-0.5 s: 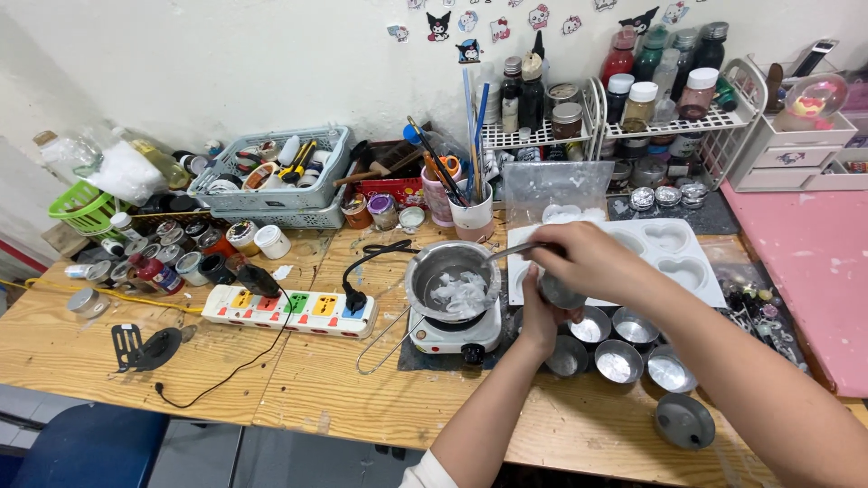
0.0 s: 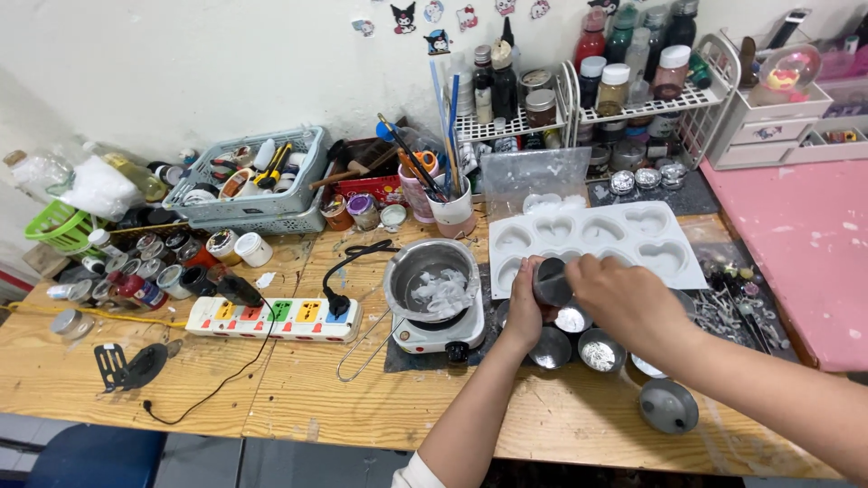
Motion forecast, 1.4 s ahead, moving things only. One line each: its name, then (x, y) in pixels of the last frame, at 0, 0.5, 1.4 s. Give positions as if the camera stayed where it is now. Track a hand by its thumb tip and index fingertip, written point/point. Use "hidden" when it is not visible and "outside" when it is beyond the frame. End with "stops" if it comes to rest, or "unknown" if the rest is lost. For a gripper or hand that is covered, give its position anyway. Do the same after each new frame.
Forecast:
small metal cup: (551, 282) (556, 298) (553, 301)
metal spoon: (557, 277) (562, 282) (571, 291)
left hand: (523, 262)/(552, 273) (539, 271)/(564, 291) (537, 287)/(563, 284)
right hand: (598, 287)/(591, 272) (589, 306)/(591, 300) (582, 321)/(580, 322)

